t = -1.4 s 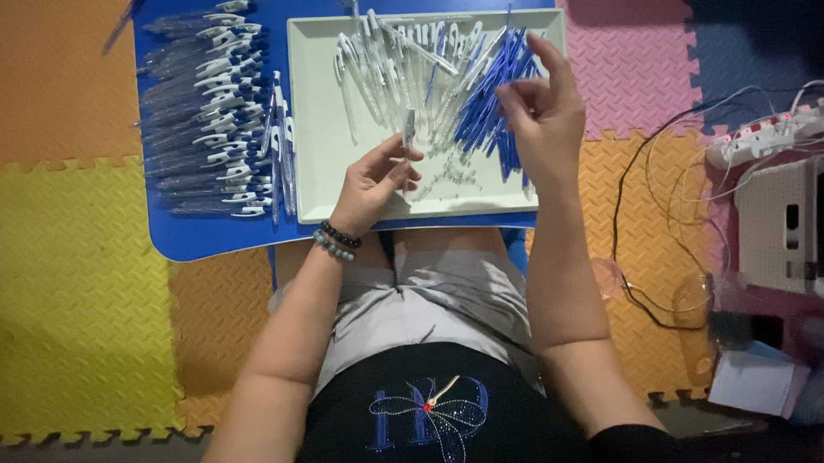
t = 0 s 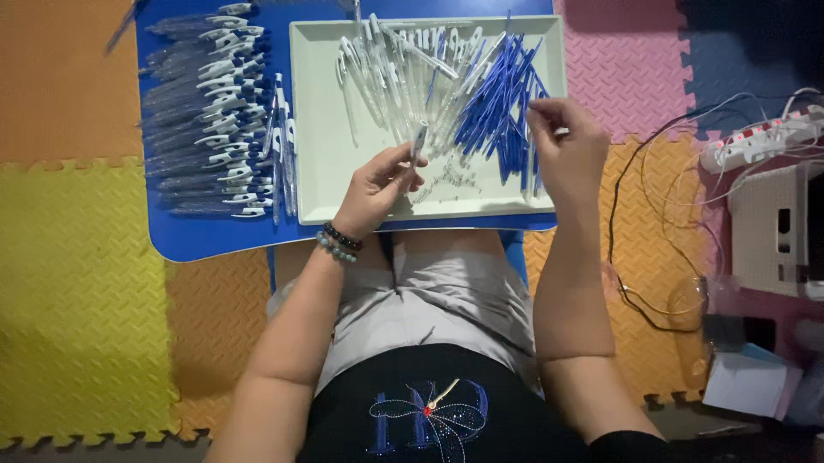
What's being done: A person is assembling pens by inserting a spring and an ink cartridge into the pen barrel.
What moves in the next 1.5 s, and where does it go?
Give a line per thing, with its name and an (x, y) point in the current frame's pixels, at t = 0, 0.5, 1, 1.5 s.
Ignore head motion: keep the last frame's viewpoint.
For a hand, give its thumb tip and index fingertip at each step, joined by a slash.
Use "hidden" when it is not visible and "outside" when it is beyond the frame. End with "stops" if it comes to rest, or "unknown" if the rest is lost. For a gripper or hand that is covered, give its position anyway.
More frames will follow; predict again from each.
blue ink cartridge: hidden (498, 156) (459, 159) (424, 160)
left hand: (412, 171)/(417, 141) (411, 169)/(415, 140) (399, 167)/(415, 146) (414, 167)/(419, 163)
right hand: (529, 113)/(529, 103) (500, 169)/(508, 169) (470, 168)/(466, 159) (432, 154)/(437, 142)

